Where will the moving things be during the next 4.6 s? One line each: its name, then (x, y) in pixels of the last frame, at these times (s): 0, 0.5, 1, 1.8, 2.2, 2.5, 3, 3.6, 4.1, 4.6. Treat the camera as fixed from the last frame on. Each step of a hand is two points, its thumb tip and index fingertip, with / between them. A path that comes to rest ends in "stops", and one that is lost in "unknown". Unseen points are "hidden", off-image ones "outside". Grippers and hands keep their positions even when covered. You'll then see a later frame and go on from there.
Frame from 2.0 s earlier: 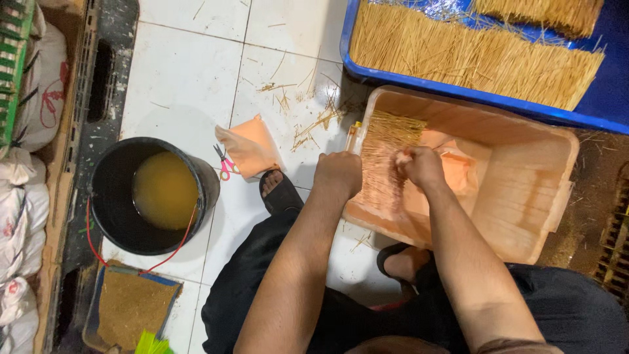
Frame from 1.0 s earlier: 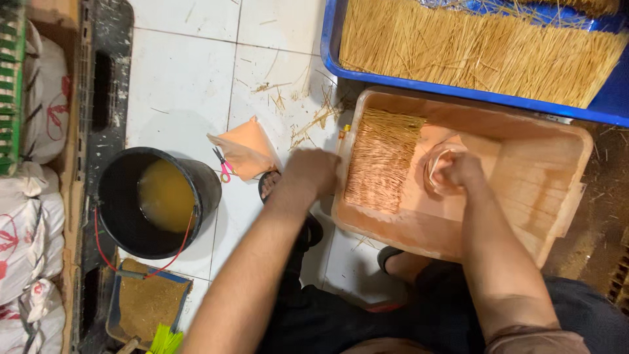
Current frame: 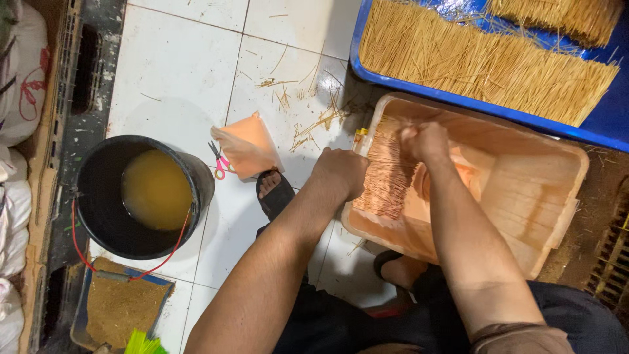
left hand: (353, 178)/(357, 174) (354, 179)/(359, 174) (358, 187)/(363, 163) (361, 196)/(365, 161) (374, 209)/(378, 170) (375, 206)/(380, 167) (373, 191)/(378, 157) (379, 190)/(383, 158) (377, 195)/(381, 166) (371, 190)/(388, 163)
right hand: (405, 138)/(404, 140) (404, 135)/(404, 122) (432, 131)/(427, 137) (403, 183)/(403, 197) (433, 193)/(439, 190) (457, 197)/(465, 185) (431, 192)/(435, 176) (405, 205)/(399, 189) (391, 190)/(389, 186) (364, 187)/(366, 181)

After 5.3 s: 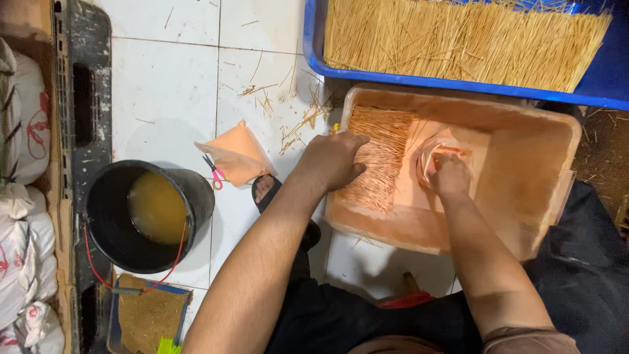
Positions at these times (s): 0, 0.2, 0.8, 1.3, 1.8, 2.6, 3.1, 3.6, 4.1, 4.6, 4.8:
left hand: (363, 169)/(364, 139) (360, 166)/(361, 139) (358, 172)/(356, 144) (355, 182)/(353, 146) (353, 183)/(352, 141) (351, 188)/(351, 135) (365, 193)/(362, 140) (359, 176)/(352, 129) (361, 182)/(359, 139) (361, 183)/(367, 144) (362, 184)/(367, 146)
right hand: (429, 169)/(443, 160) (435, 171)/(433, 164) (422, 134)/(424, 127) (407, 124)/(394, 134) (419, 123)/(406, 127) (413, 155)/(403, 169) (414, 166)/(416, 178) (511, 209)/(531, 194) (389, 239)/(395, 216) (409, 246)/(400, 217) (412, 163)/(416, 158)

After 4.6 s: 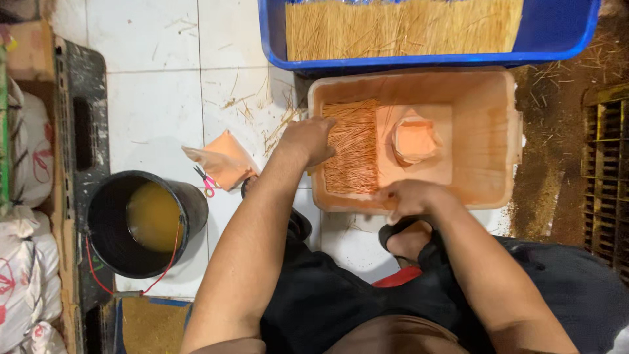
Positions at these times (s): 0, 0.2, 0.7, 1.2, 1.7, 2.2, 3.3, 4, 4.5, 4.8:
left hand: (333, 154)/(334, 120) (334, 155)/(335, 122) (327, 159)/(328, 129) (331, 158)/(330, 129) (329, 155)/(328, 124) (333, 151)/(333, 125) (330, 161)/(332, 137) stops
right hand: (389, 217)/(379, 193) (382, 142)/(388, 140) (377, 141)/(381, 153) (381, 146)/(383, 160) (415, 146)/(420, 145) (380, 163)/(375, 158) (360, 128)/(357, 126) (421, 144)/(424, 140) (401, 147)/(396, 140) (369, 119)/(368, 103)

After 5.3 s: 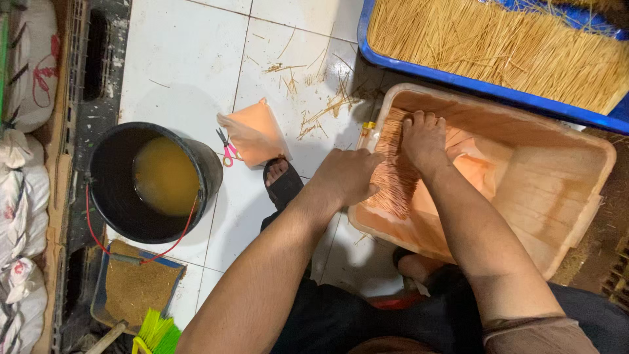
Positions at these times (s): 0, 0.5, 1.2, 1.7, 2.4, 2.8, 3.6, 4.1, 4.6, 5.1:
left hand: (374, 191)/(379, 158) (373, 190)/(379, 159) (374, 191)/(378, 160) (371, 199)/(377, 161) (373, 197)/(374, 166) (374, 201)/(377, 166) (368, 206)/(368, 200) (376, 200)/(379, 197) (383, 172)/(381, 164) (383, 166)/(375, 152)
right hand: (395, 162)/(413, 121) (388, 165)/(406, 123) (390, 158)/(403, 131) (391, 164)/(398, 128) (387, 178)/(388, 150) (388, 174)/(394, 137) (383, 178)/(388, 148) (390, 178)/(387, 156) (404, 142)/(399, 119) (393, 160)/(398, 122)

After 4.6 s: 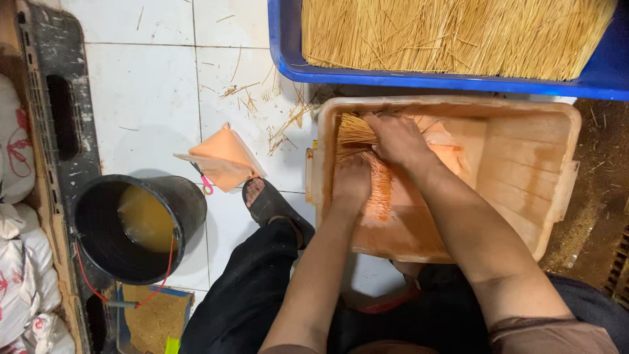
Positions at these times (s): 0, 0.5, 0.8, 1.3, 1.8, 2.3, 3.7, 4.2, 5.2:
left hand: (366, 171)/(364, 163) (365, 165)/(356, 152) (370, 185)/(363, 160) (372, 193)/(363, 163) (363, 186)/(360, 177) (365, 185)/(363, 173) (365, 190)/(362, 194) (355, 201)/(359, 188) (350, 215)/(358, 181)
right hand: (376, 141)/(366, 118) (370, 160)/(368, 121) (379, 153)/(364, 117) (367, 163)/(369, 122) (372, 160)/(370, 120) (398, 127)/(409, 109) (373, 213)/(366, 185) (372, 202)/(368, 190) (366, 213)/(368, 188)

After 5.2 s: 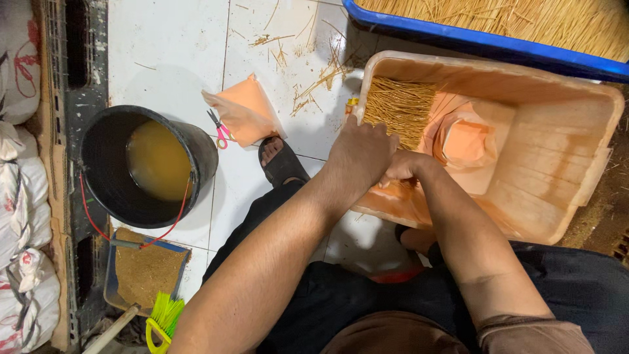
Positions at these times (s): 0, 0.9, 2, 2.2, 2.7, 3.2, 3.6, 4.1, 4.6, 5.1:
left hand: (375, 174)/(386, 142) (378, 178)/(390, 148) (385, 174)/(390, 151) (383, 172)/(388, 149) (379, 172)/(388, 150) (377, 170)/(391, 149) (376, 176)/(386, 155) (384, 170)/(393, 149) (386, 169)/(394, 151) (392, 162)/(395, 155)
right hand: (378, 185)/(381, 163) (384, 197)/(379, 177) (378, 177)/(385, 167) (386, 192)/(382, 172) (389, 173)/(391, 169) (376, 164)/(380, 153) (373, 167)/(378, 160) (381, 165)/(385, 160) (379, 174)/(381, 160) (380, 166)/(392, 141)

